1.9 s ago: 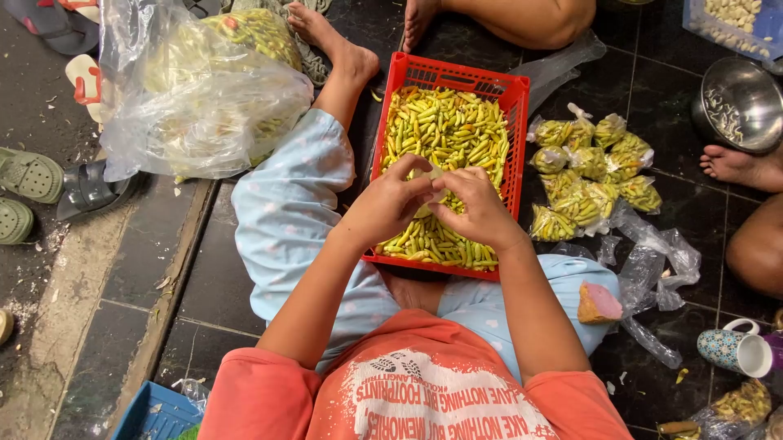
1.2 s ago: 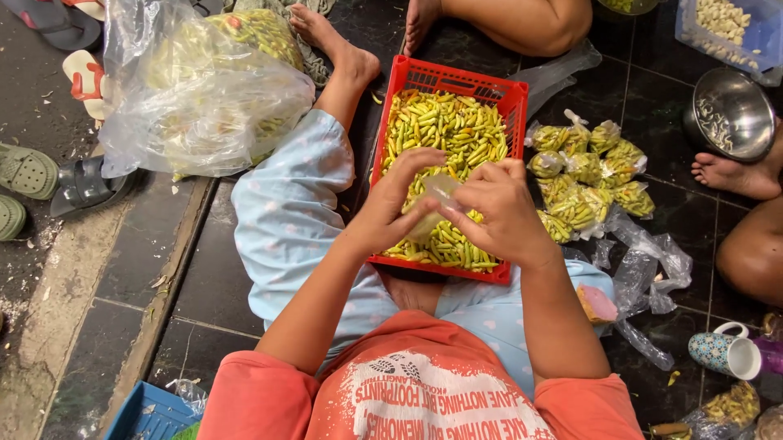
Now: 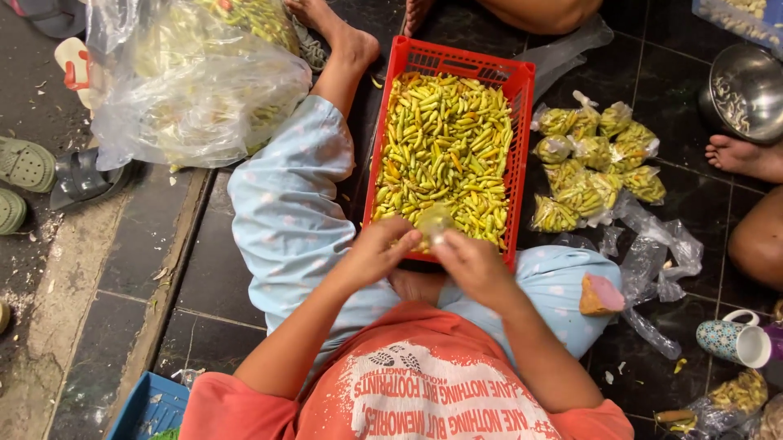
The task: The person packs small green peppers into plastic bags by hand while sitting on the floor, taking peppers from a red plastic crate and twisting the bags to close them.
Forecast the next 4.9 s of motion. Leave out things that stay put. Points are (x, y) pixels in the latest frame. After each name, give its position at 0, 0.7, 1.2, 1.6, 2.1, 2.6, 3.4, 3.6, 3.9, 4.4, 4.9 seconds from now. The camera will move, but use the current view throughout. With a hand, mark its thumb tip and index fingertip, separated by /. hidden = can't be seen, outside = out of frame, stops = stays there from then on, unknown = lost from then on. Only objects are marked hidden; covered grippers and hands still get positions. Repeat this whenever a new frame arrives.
small clear plastic bag of peppers: (433, 225) (448, 221) (440, 243) (428, 243) (443, 239) (440, 244) (601, 156) (590, 159) stops
small clear plastic bag of peppers: hidden hidden hidden hidden hidden hidden hidden hidden (655, 273) (547, 252) (486, 220)
left hand: (420, 237)/(418, 240) (444, 245)/(444, 245) (432, 245)/(433, 243) (425, 235)/(433, 227) (429, 237)/(434, 225) (441, 233)/(442, 231) (350, 196)/(350, 185) (358, 193)/(354, 188) (351, 153)/(346, 157) (513, 266)/(520, 201) (403, 230)/(401, 227)
right hand: (435, 249)/(444, 259) (447, 247)/(451, 243) (442, 217)/(453, 214) (432, 234)/(433, 219) (443, 232)/(450, 218) (449, 221)/(458, 219) (658, 203)/(678, 187) (630, 241)/(613, 252) (655, 258)/(666, 251) (598, 243)/(626, 215) (586, 199)/(610, 178)

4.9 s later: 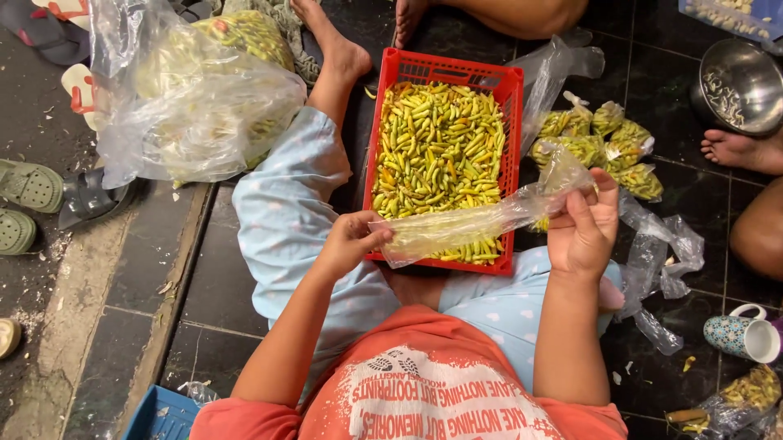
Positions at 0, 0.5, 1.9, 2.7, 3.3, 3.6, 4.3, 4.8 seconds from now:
small clear plastic bag of peppers: (477, 221) (452, 181) (420, 234) (419, 239) (395, 207) (393, 203) (420, 199) (433, 195)
left hand: (397, 235)/(395, 232) (408, 212)/(389, 219) (414, 246)/(412, 246) (410, 256)/(410, 249) (389, 232)/(397, 225) (391, 224)/(393, 220) (416, 224)/(418, 216) (436, 217)/(433, 210)
right hand: (573, 194)/(595, 173) (468, 220)/(500, 193) (428, 230)/(437, 225) (430, 246)/(428, 245) (410, 170)/(439, 148) (409, 188)/(421, 167) (466, 161)/(453, 157) (466, 153)/(462, 154)

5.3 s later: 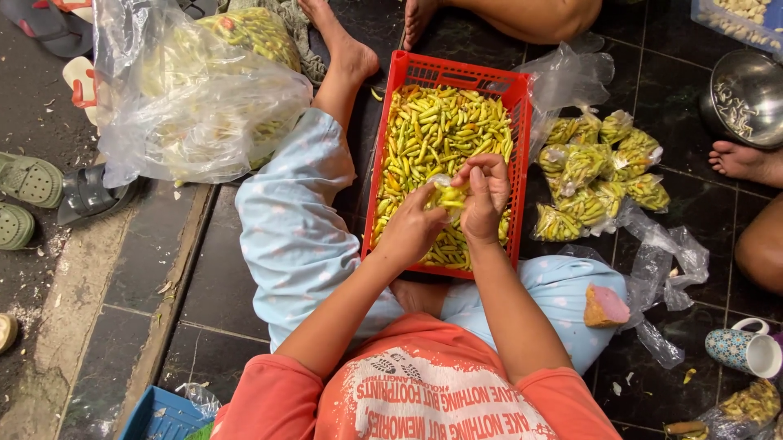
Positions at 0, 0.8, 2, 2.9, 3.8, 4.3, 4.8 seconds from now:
small clear plastic bag of peppers: (445, 198) (440, 198) (423, 192) (438, 199) (437, 198) (434, 199) (441, 192)
handful of green peppers: hidden hidden hidden (474, 189) (447, 188) hidden hidden
left hand: (443, 224)/(442, 221) (438, 223)/(440, 222) (420, 213)/(420, 211) (432, 216)/(432, 209) (433, 220)/(428, 217) (428, 220)/(425, 215) (432, 210)/(435, 202)
right hand: (477, 169)/(471, 164) (451, 176)/(455, 164) (437, 204)/(441, 181) (485, 162)/(465, 165) (460, 156)/(460, 162) (469, 177)/(426, 177) (442, 189)/(447, 172)

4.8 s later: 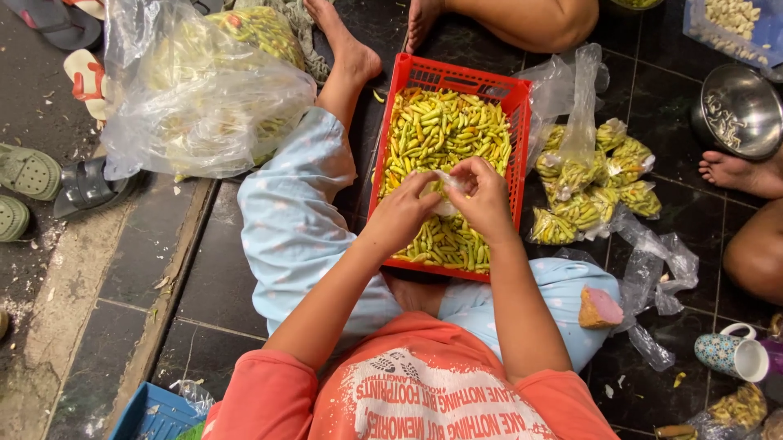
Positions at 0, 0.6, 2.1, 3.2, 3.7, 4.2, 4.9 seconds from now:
handful of green peppers: hidden hidden (465, 175) (454, 194) hidden hidden hidden
left hand: (434, 210)/(438, 201) (424, 190)/(435, 183) (441, 207)/(443, 205) (445, 219)/(447, 218) (439, 214)/(446, 211) (424, 201)/(435, 195) (458, 220)/(457, 166)
right hand: (445, 190)/(451, 173) (438, 189)/(451, 175) (471, 155)/(474, 150) (484, 158)/(471, 155) (449, 199)/(457, 172) (464, 197)/(476, 186) (448, 220)/(451, 223)

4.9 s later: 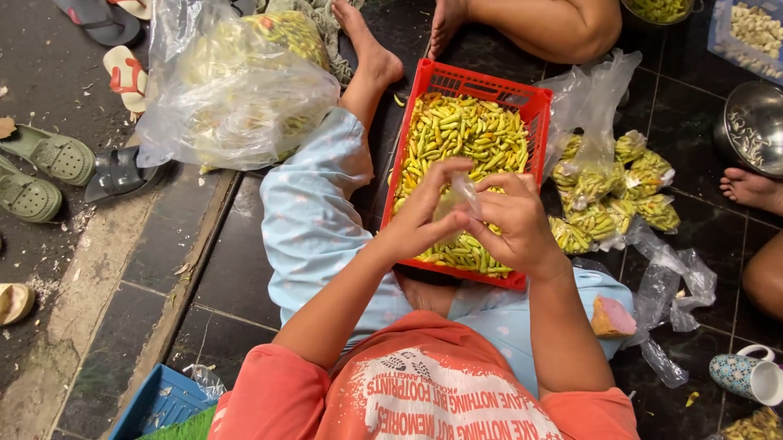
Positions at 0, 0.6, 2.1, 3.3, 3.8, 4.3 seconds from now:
small clear plastic bag of peppers: (458, 200) (432, 316) (441, 208) (438, 234) (448, 242) (453, 240)
left hand: (471, 219)/(471, 167) (458, 348)/(465, 343) (441, 220)/(445, 230) (441, 227)/(446, 224) (438, 233)/(450, 230) (443, 237)/(447, 230)
right hand: (461, 219)/(463, 222) (483, 285)/(470, 293) (434, 257)/(434, 248) (451, 222)/(447, 218) (441, 234)/(446, 223) (454, 234)/(473, 219)

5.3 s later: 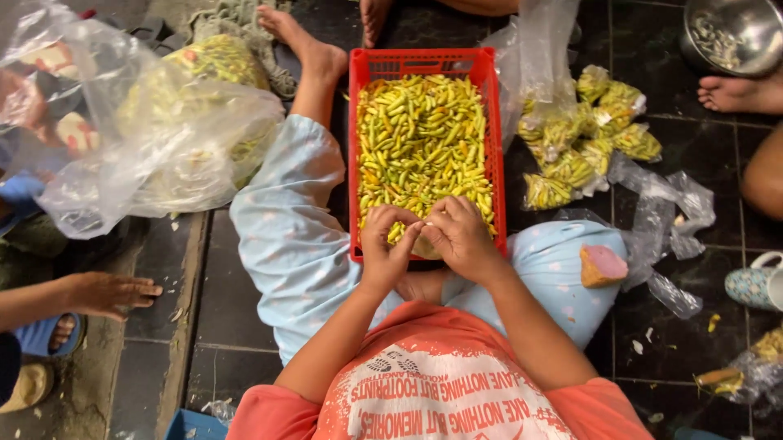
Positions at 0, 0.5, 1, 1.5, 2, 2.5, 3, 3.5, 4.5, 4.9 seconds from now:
small clear plastic bag of peppers: (425, 242) (600, 133) stops
empty clear plastic bag: (651, 230) (665, 253) (673, 266) (419, 219) (392, 212) (398, 198) (420, 202) (426, 220) (422, 221) (412, 230)
left hand: (421, 222)/(418, 222) (416, 231)/(416, 235) (413, 231)/(410, 222) (385, 195)/(398, 185) (412, 216)/(390, 205) (338, 167)/(304, 158) (414, 230)/(411, 220) (420, 236)/(417, 236) (445, 258)/(441, 242) (411, 233)/(408, 216)
right hand: (423, 228)/(429, 230) (626, 164)/(637, 142) (689, 246)/(691, 237) (476, 262)/(469, 235) (393, 255)/(421, 193) (476, 214)/(476, 209) (433, 234)/(453, 243) (438, 228)/(440, 213) (440, 215)/(446, 204) (428, 227)/(422, 227)

